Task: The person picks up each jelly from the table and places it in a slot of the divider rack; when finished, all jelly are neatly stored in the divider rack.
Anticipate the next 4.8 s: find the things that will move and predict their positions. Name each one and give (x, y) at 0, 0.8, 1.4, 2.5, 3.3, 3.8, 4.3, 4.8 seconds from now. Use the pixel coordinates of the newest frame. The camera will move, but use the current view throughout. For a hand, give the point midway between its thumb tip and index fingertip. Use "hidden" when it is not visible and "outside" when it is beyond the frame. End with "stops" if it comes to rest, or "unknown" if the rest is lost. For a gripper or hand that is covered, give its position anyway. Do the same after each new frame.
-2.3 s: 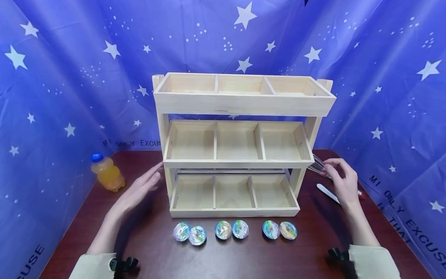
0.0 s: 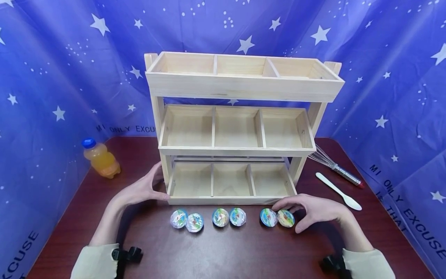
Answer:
orange jelly cup: (286, 219) (286, 220) (288, 219) (290, 212) (269, 196) (251, 185) (230, 176) (210, 171)
right hand: (289, 221) (290, 224) (292, 226) (292, 218) (270, 200) (252, 188) (231, 180) (209, 175)

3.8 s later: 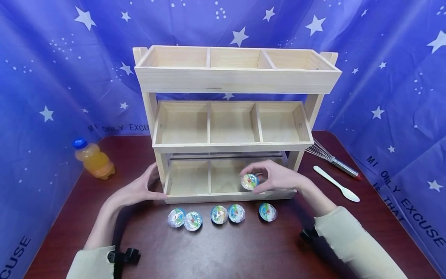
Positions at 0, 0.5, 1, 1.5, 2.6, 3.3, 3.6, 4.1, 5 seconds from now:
orange jelly cup: (249, 181) (228, 173) (207, 169) (189, 170) (178, 182) stops
right hand: (250, 184) (228, 177) (205, 173) (187, 173) (177, 186) (180, 181) (188, 177) (200, 172) (241, 179)

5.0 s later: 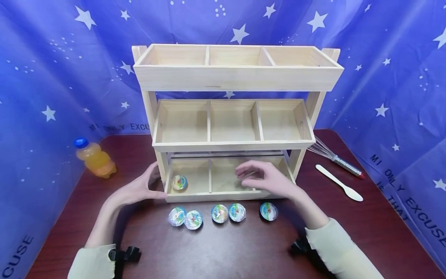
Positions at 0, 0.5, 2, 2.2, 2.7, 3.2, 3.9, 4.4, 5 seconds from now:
purple jelly cup with blue lid: (268, 212) (268, 212) (268, 212) (269, 212) (269, 212) (269, 206) (252, 189) (235, 180) (220, 171)
right hand: (242, 178) (261, 197) (270, 216) (269, 216) (271, 217) (271, 211) (254, 193) (236, 183) (219, 175)

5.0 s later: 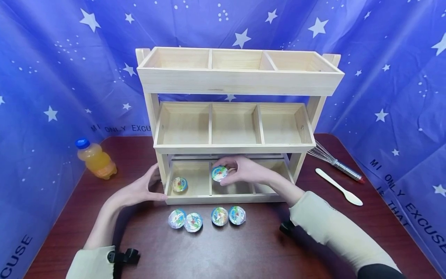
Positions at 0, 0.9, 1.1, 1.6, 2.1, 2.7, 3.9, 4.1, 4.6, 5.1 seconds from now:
purple jelly cup with blue lid: (220, 174) (200, 166) (196, 166) (194, 169) (195, 174) stops
right hand: (219, 177) (199, 169) (196, 171) (194, 174) (193, 178) (196, 179) (221, 171) (226, 174) (234, 187) (238, 200)

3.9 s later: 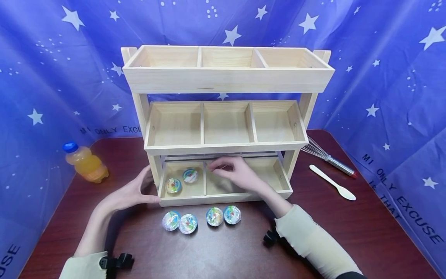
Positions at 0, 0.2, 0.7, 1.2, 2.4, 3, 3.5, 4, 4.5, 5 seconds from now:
pale jelly cup with colorful lid: (232, 215) (232, 215) (232, 215) (232, 215) (232, 215) (232, 216) (233, 216) (235, 213) (235, 210) (234, 203)
right hand: (215, 171) (220, 174) (227, 186) (232, 200) (231, 220) (232, 220) (232, 220) (234, 217) (236, 215) (234, 206)

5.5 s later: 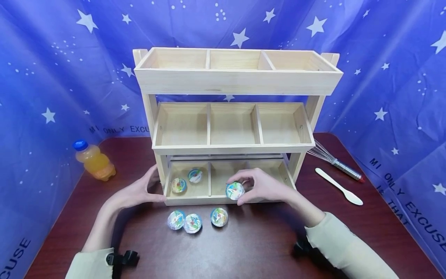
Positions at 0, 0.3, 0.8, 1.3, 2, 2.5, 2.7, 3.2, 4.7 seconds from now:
pale jelly cup with colorful lid: (235, 191) (232, 183) (226, 171) (221, 167) (220, 173) stops
right hand: (235, 194) (232, 187) (227, 174) (222, 171) (220, 176) (220, 179) (220, 178) (223, 172) (224, 194)

